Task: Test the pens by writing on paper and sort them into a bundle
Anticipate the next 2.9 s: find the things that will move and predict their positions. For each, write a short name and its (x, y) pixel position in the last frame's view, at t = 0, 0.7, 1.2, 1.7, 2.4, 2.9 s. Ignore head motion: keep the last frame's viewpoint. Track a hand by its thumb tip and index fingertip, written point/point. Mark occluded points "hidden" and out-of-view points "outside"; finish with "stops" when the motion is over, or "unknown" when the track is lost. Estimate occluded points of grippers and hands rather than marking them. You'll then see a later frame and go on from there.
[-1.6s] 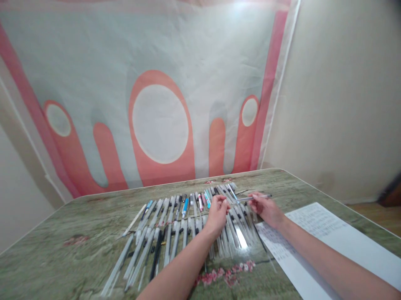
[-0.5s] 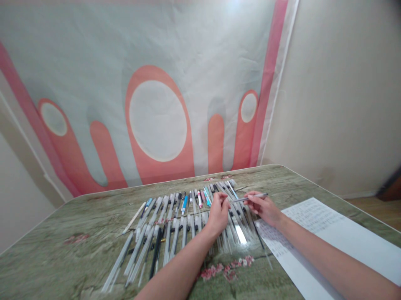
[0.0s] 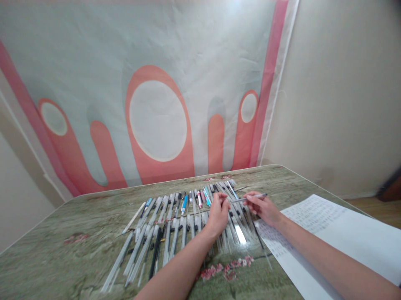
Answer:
clear pen with black end: (247, 198) (246, 199) (258, 193) (260, 184) (259, 185) (255, 192)
left hand: (228, 201)/(227, 198) (228, 202)/(228, 200) (229, 199)/(229, 194) (236, 179)/(237, 176) (236, 184)/(230, 180) (227, 188)/(223, 185)
right hand: (248, 197)/(245, 198) (248, 199)/(244, 199) (258, 191)/(255, 191) (268, 186)/(265, 185) (266, 187)/(262, 184) (256, 193)/(252, 190)

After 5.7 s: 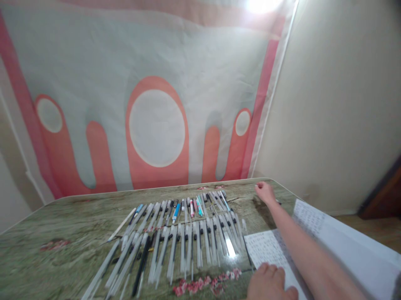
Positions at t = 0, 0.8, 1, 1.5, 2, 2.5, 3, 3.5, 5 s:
light blue and white pen: (225, 200) (226, 202) (229, 203) (236, 206) (237, 205) (234, 199) (221, 204) stops
left hand: (296, 299)/(294, 289) (240, 221)/(241, 222) (237, 222)/(239, 224) (237, 226)/(239, 227) (236, 224)/(238, 226) (233, 209)/(232, 209) (219, 198)/(220, 200) stops
right hand: (255, 188)/(254, 187) (226, 200)/(228, 201) (229, 201)/(230, 202) (234, 204)/(237, 207) (236, 206)/(236, 207) (233, 198)/(234, 201) (224, 202)/(223, 203) (250, 212)/(246, 209) (244, 210)/(242, 211)

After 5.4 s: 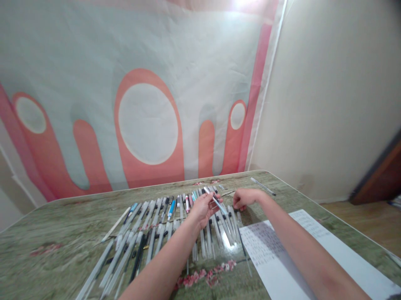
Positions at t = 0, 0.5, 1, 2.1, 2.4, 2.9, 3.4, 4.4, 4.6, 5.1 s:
thin pen refill: hidden hidden (225, 179) hidden hidden hidden hidden (220, 185) hidden hidden
left hand: (213, 193)/(214, 194) (221, 196)/(221, 200) (221, 199)/(223, 197) (219, 198)/(223, 196) (220, 199)/(223, 197) (219, 198)/(222, 197) (218, 197)/(221, 197) stops
right hand: (237, 209)/(237, 211) (220, 192)/(221, 197) (236, 165)/(232, 167) (225, 180)/(221, 181) (229, 190)/(225, 185) (228, 190)/(227, 192) (231, 196)/(229, 196) (222, 181)/(219, 180) (219, 185)/(217, 184) (219, 189)/(214, 186)

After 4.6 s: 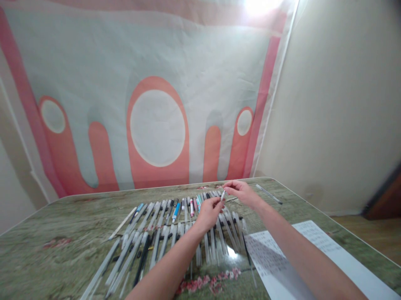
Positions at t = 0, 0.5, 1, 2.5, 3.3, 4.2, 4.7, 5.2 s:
light blue and white pen: (222, 197) (221, 197) (221, 196) (221, 197) (221, 196) (218, 200) (251, 187) (256, 183)
left hand: (224, 202)/(227, 206) (224, 201)/(227, 205) (223, 201)/(226, 204) (224, 201)/(227, 203) (224, 201)/(228, 203) (222, 198)/(224, 203) (252, 224)/(249, 213) outside/(292, 281)
right hand: (226, 190)/(223, 188) (225, 193)/(220, 191) (226, 190)/(221, 191) (225, 190)/(223, 192) (225, 190)/(221, 190) (224, 199)/(215, 197) (245, 182)/(242, 180) (248, 181)/(246, 181)

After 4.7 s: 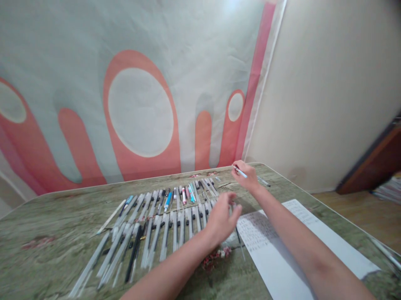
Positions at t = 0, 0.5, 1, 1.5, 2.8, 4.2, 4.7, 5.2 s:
light blue and white pen: (241, 172) (246, 168) (294, 214) (291, 218) (292, 219) (229, 180) (220, 178) (221, 174)
sheet of paper with handwriting: (294, 247) (292, 241) (303, 243) (299, 239) hidden (289, 225) stops
left hand: (241, 208)/(238, 198) (291, 299)/(275, 253) (289, 285)/(277, 248) (286, 279)/(275, 245) unknown
right hand: (235, 168)/(232, 166) (237, 167)/(235, 167) (277, 216)/(281, 222) (275, 220)/(277, 224) (276, 220)/(278, 224) (223, 180)/(223, 176) (211, 183)/(208, 173) (221, 165)/(208, 177)

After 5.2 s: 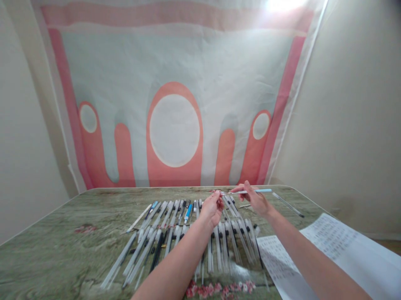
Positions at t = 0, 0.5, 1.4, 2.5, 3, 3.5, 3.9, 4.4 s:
light blue and white pen: (249, 192) (248, 194) (238, 192) (286, 205) stops
left hand: (219, 190)/(220, 193) (225, 192)/(225, 194) (217, 186)/(215, 186) (225, 192)/(219, 189) stops
right hand: (248, 183)/(233, 193) (242, 187)/(232, 193) (247, 196)/(246, 195) (296, 213)/(297, 208) unknown

